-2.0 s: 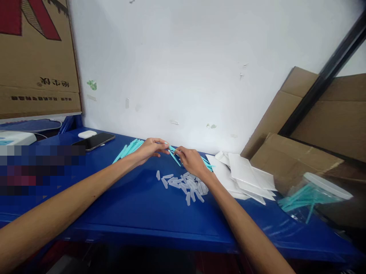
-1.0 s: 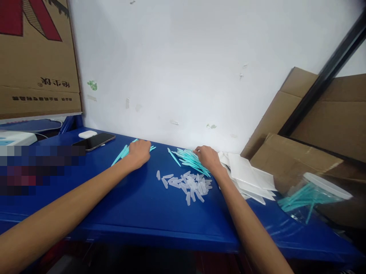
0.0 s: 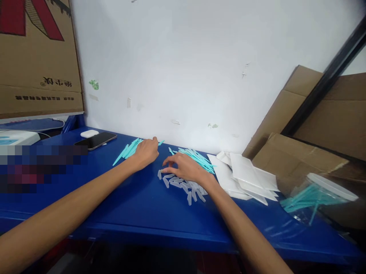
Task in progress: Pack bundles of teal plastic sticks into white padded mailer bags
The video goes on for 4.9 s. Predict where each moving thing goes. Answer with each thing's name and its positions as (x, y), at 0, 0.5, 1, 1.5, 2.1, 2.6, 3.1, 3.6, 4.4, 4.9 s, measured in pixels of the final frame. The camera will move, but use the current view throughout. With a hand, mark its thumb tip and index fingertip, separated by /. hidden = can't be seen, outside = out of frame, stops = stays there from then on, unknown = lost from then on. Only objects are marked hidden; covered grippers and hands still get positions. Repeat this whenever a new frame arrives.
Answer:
teal plastic stick: (159, 143) (162, 145) (164, 145) (170, 148) (173, 152) (174, 154) (174, 154) (174, 152) (175, 146) (207, 150)
clear plastic cap: (160, 174) (160, 173) (161, 170) (179, 155) (182, 153) (179, 156) (179, 155) (178, 153) (180, 145) (207, 138)
left hand: (152, 149)/(154, 145) (153, 150)/(157, 146) (162, 147)/(164, 143) (169, 149)/(169, 147) (172, 153)/(173, 152) (172, 157)/(174, 156) (174, 155)/(176, 154) (175, 154)/(175, 153) (179, 149)/(180, 144) (153, 147)/(148, 146)
right hand: (162, 171)/(163, 168) (159, 175)/(160, 172) (161, 169)/(163, 170) (181, 155)/(180, 154) (184, 154)/(181, 148) (181, 158)/(175, 147) (179, 156)/(174, 144) (178, 154)/(179, 159) (182, 143)/(181, 145) (208, 136)/(207, 138)

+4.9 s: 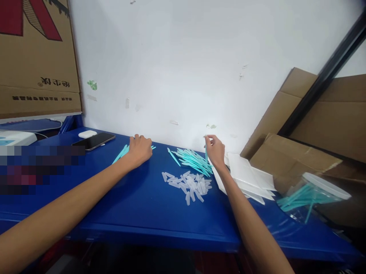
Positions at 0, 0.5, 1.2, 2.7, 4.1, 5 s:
teal plastic stick: hidden hidden hidden (147, 146) (174, 145) (176, 145)
clear plastic cap: hidden hidden hidden (171, 166) (191, 143) (191, 145)
left hand: (152, 147)/(147, 147) (145, 152)/(143, 149) (143, 152)/(145, 142) (147, 154)/(143, 150) (165, 145)/(165, 147) (166, 145)/(166, 147)
right hand: (207, 137)/(205, 138) (201, 153)/(202, 155) (199, 148)/(197, 150) (171, 166)/(174, 168) (192, 140)/(193, 140) (192, 140)/(192, 145)

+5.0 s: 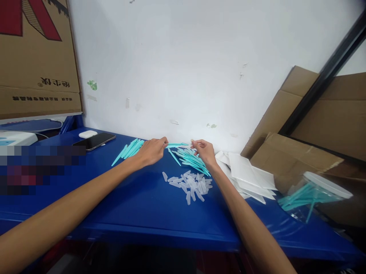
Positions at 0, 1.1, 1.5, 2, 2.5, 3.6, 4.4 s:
teal plastic stick: (177, 145) (178, 147) (181, 144) (206, 149) (205, 156) hidden hidden
clear plastic cap: (191, 145) (188, 145) (190, 140) (211, 136) hidden hidden hidden
teal plastic stick: hidden hidden hidden hidden (171, 151) (176, 143) (175, 147)
clear plastic cap: (165, 177) (165, 177) (165, 177) (165, 177) (165, 177) (165, 176) (164, 147)
left hand: (166, 145)/(166, 147) (169, 146)/(168, 151) (174, 147)/(174, 150) (174, 150)/(171, 154) (168, 152)/(167, 156) (167, 179)/(171, 175) (163, 147)/(164, 148)
right hand: (192, 140)/(192, 145) (187, 143)/(187, 147) (191, 138)/(188, 142) (213, 131)/(206, 136) (203, 152)/(203, 153) (183, 150)/(180, 148) (185, 148)/(183, 150)

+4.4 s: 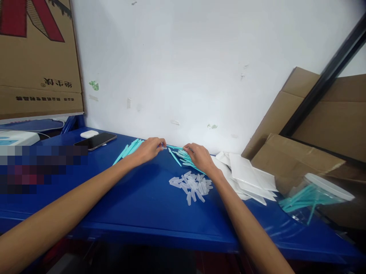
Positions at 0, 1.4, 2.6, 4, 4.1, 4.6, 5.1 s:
teal plastic stick: (176, 148) (177, 149) (199, 155) hidden hidden hidden hidden
teal plastic stick: hidden hidden (153, 148) (173, 149) (174, 149) (176, 147) (177, 146)
left hand: (163, 148)/(165, 148) (171, 149)/(171, 148) (154, 154)/(151, 153) (161, 153)/(165, 151) (163, 153)/(166, 151) (167, 150)/(168, 150) (168, 147)/(170, 148)
right hand: (185, 148)/(183, 150) (184, 148)/(181, 154) (199, 154)/(198, 156) (187, 143)/(187, 142) (187, 142)/(188, 141) (186, 143)/(187, 143) (184, 146)/(185, 146)

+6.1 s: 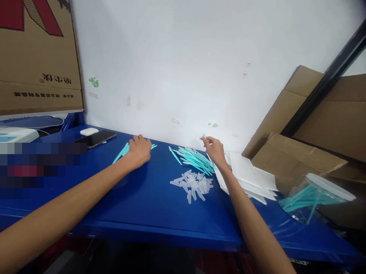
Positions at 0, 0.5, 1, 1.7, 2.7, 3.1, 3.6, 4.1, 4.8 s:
teal plastic stick: hidden hidden hidden (158, 146) (172, 150) (175, 149) (178, 146) (178, 147) (173, 149)
clear plastic cap: hidden hidden hidden (169, 178) (182, 144) (187, 144) (187, 144) (184, 148) hidden
left hand: (148, 150)/(147, 145) (155, 154)/(151, 151) unknown
right hand: (202, 137)/(200, 140) (201, 152)/(202, 154) (181, 177)/(176, 173) (172, 181)/(172, 180) (183, 144)/(181, 144) (187, 141)/(189, 144) (186, 143)/(186, 144) (181, 147)/(181, 150) (173, 148)/(173, 156)

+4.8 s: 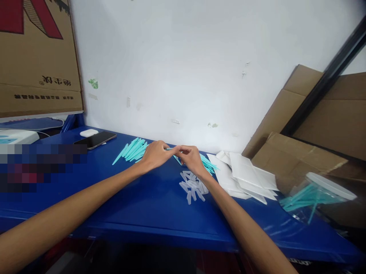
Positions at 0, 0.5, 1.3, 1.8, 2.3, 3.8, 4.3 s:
teal plastic stick: (173, 149) (174, 148) (187, 145) (199, 154) hidden hidden hidden
teal plastic stick: hidden hidden hidden (157, 152) (160, 153) (173, 151) (173, 150)
clear plastic cap: hidden hidden (173, 167) (173, 167) (174, 167) (185, 154) (185, 150)
left hand: (179, 147)/(163, 156) (178, 146)/(164, 153) (166, 146)/(167, 148) (149, 155)/(151, 155) (158, 157)/(155, 156) (167, 151)/(172, 151) (167, 151)/(171, 152)
right hand: (173, 149)/(173, 156) (172, 149)/(172, 152) (196, 133)/(193, 137) (199, 151)/(198, 152) (171, 167)/(174, 167) (186, 155)/(182, 147) (186, 150)/(182, 146)

